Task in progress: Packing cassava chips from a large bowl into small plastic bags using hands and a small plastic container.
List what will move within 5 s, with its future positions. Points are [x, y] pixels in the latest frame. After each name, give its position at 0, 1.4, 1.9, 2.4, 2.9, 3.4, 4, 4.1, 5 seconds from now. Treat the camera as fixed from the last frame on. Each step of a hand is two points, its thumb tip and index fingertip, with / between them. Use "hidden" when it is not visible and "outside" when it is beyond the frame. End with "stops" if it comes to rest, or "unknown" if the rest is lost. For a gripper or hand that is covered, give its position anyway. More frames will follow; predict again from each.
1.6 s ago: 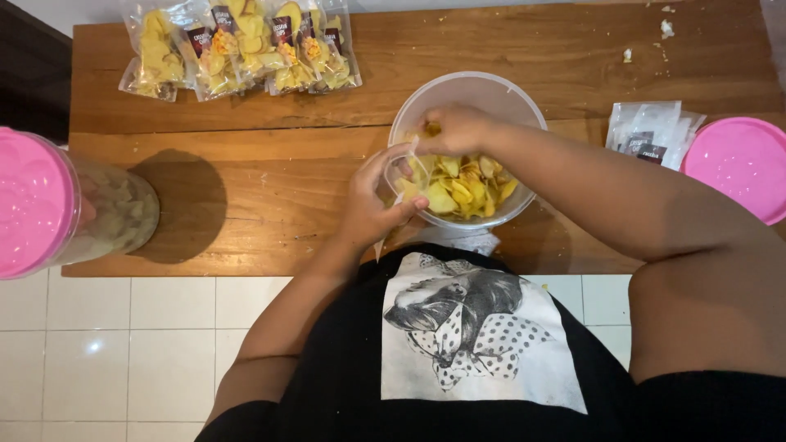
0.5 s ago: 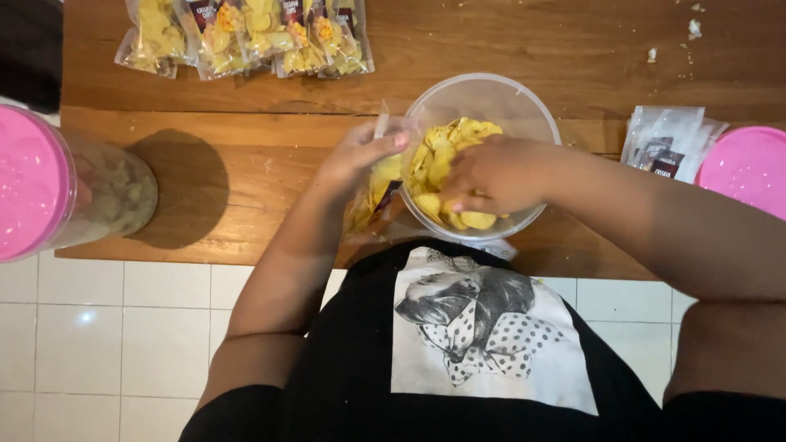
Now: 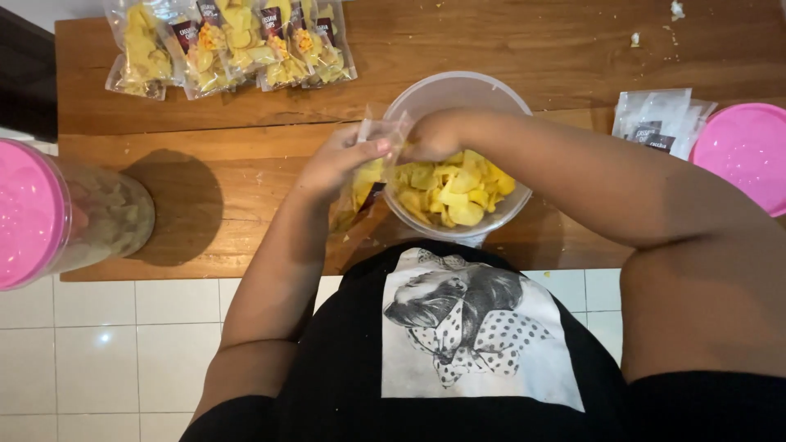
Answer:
clear plastic bag with chips: [367, 178] [372, 183] [380, 180] [378, 185] [355, 186] [349, 203] [362, 223] [360, 225] [382, 232]
large oval cassava chip: hidden hidden hidden hidden hidden hidden [462, 134] [477, 121] [441, 173]
left hand: [394, 143]/[399, 127] [402, 146]/[399, 130] [416, 144]/[411, 126] [417, 147]/[407, 136] [391, 158]/[381, 126] [370, 211]/[363, 151] [377, 227]/[393, 167] [347, 207]/[394, 169] [390, 233]/[427, 191]
right hand: [399, 157]/[416, 157] [428, 126]/[453, 116] [418, 91]/[431, 121] [444, 127]/[465, 144] [429, 171]/[443, 129] [477, 148]/[475, 137] [484, 136]/[481, 143] [496, 130]/[492, 137] [459, 166]/[454, 160]

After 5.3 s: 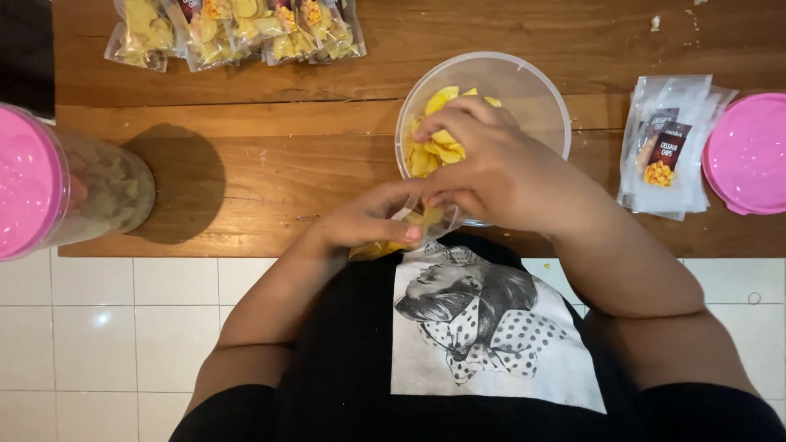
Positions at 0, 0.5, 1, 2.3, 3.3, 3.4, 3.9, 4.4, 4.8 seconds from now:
clear plastic bag with chips: [411, 226] [382, 192] [398, 185] [407, 227] [396, 232] [395, 233] [405, 238] [390, 226] [396, 225]
left hand: [421, 235]/[452, 211] [413, 226]/[407, 141] [422, 232]/[390, 109] [410, 250]/[451, 200] [382, 252]/[441, 216] [385, 254]/[437, 234] [398, 253]/[437, 228] [380, 248]/[428, 197] [382, 248]/[436, 197]
right hand: [446, 191]/[421, 200] [446, 151]/[438, 145] [435, 186]/[432, 194] [415, 211]/[419, 204] [388, 221]/[390, 216] [377, 215]/[393, 220] [386, 225]/[372, 229] [472, 144]/[479, 128] [477, 143]/[491, 142]

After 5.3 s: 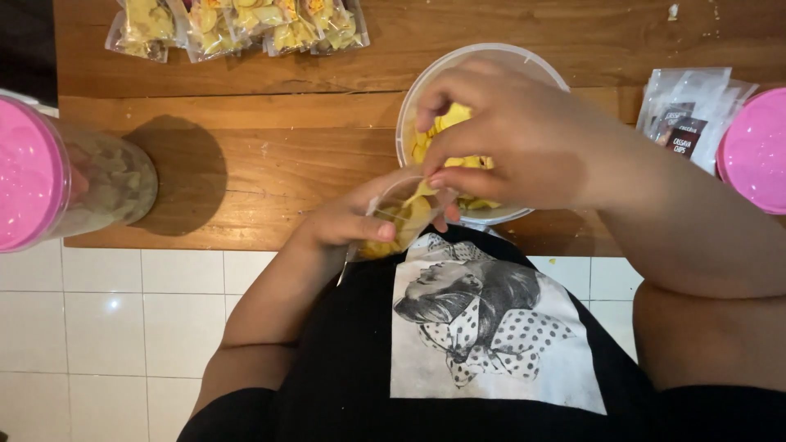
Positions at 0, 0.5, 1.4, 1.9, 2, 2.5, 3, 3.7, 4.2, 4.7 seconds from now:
clear plastic bag with chips: [398, 221] [391, 227] [403, 235] [414, 234] [415, 233] [415, 224] [412, 230] [394, 223] [412, 220] [407, 224]
yellow cassava chip: [424, 190] [408, 202] hidden hidden hidden hidden hidden hidden hidden hidden
pale yellow cassava chip: hidden hidden hidden hidden hidden hidden hidden hidden [452, 165] [424, 182]
left hand: [395, 234]/[449, 190] [398, 237]/[445, 203] [408, 233]/[461, 200] [423, 234]/[470, 207] [417, 231]/[473, 201] [406, 214]/[466, 189] [399, 221]/[453, 202] [377, 218]/[436, 176] [406, 217]/[462, 179] [400, 215]/[456, 177]
right hand: [433, 179]/[433, 180] [413, 189]/[426, 201] [428, 206]/[429, 211] [442, 214]/[453, 222] [430, 212]/[446, 221] [448, 185]/[419, 185] [441, 194]/[406, 218] [477, 120]/[485, 121] [471, 148]/[470, 139] [438, 174]/[447, 168]

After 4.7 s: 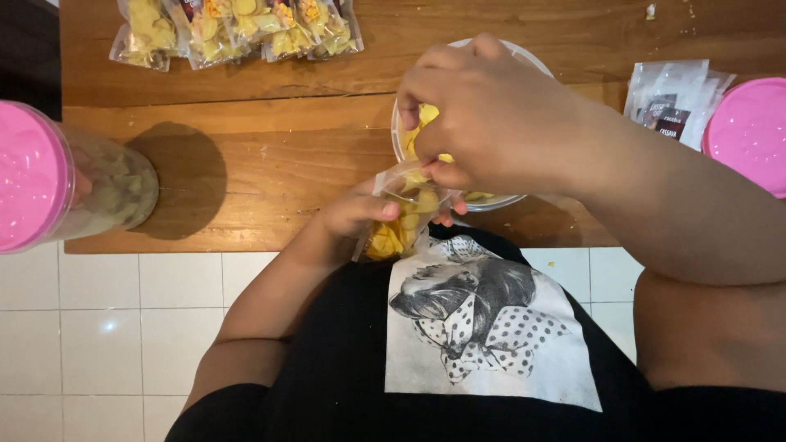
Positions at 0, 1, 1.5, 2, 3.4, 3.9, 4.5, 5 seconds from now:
clear plastic bag with chips: [400, 216] [419, 212] [400, 202] [222, 184] outside outside stops
pale yellow cassava chip: [420, 179] [433, 190] hidden hidden hidden hidden hidden hidden
left hand: [396, 212]/[452, 175] [415, 194]/[479, 177] [396, 167]/[418, 143] [238, 151]/[228, 143] [175, 5]/outside [170, 44]/[169, 34] [404, 141]/[412, 129] [434, 146]/[433, 131]
right hand: [434, 171]/[442, 165] [447, 172]/[445, 173] [445, 165]/[423, 169] [251, 155]/[228, 114] [184, 61]/[165, 18] [226, 104]/[200, 52] [446, 151]/[457, 125] [610, 134]/[699, 131]

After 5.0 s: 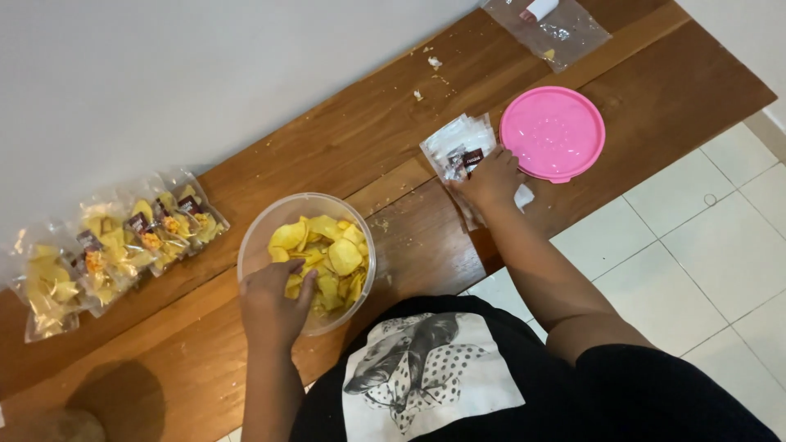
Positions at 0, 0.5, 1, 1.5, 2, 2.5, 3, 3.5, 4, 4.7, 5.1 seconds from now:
empty clear labelled plastic bag: [476, 166] [475, 158] [405, 228] [393, 263] [393, 278] [389, 296] [393, 290] [376, 233] [363, 227] [344, 220] [252, 240]
left hand: [311, 272]/[303, 264] [313, 276]/[295, 258] [360, 275]/[366, 268] [384, 296]/[379, 282] [384, 330]/[373, 263] [441, 334]/[373, 239] [444, 328]/[383, 239] [417, 324]/[396, 236] [401, 258]/[387, 237] [366, 265]/[368, 269] [313, 282]/[310, 289]
right hand: [446, 184]/[501, 150] [454, 174]/[492, 127] [412, 255]/[386, 206] [398, 289]/[377, 261] [400, 298]/[382, 264] [413, 316]/[392, 260] [412, 284]/[399, 257] [405, 270]/[397, 219] [403, 278]/[387, 227] [378, 271]/[381, 265] [317, 276]/[334, 268]

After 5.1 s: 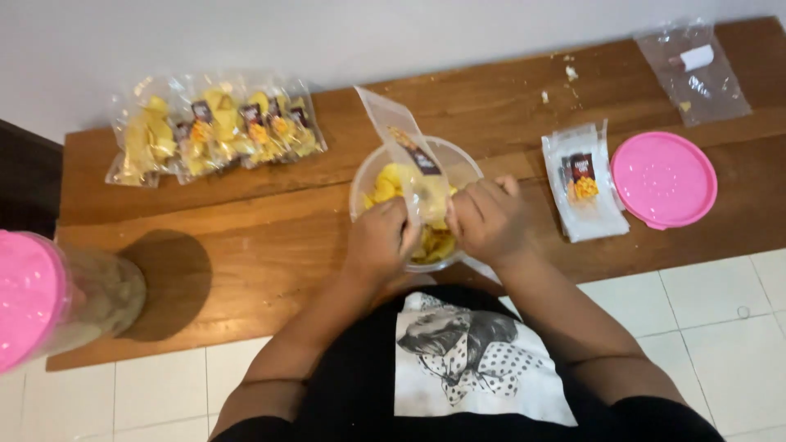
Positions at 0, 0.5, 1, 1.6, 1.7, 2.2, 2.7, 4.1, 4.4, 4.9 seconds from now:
empty clear labelled plastic bag: [405, 150] [270, 191] [270, 215] [297, 214] [293, 225] [332, 249] [324, 244] [357, 264] [355, 266] [337, 254]
left hand: [418, 218]/[408, 224] [320, 236]/[318, 157] [297, 250]/[303, 171] [237, 174]/[222, 161] [280, 210]/[256, 159] [347, 274]/[344, 225] [342, 268]/[334, 214] [366, 294]/[365, 211] [365, 295]/[358, 210] [348, 283]/[340, 205]
right hand: [447, 207]/[457, 208] [338, 272]/[339, 239] [298, 273]/[292, 253] [310, 260]/[313, 252] [303, 266]/[311, 254] [403, 217]/[431, 175] [400, 233]/[408, 196] [407, 162]/[424, 166] [386, 224]/[387, 231] [430, 218]/[433, 202]

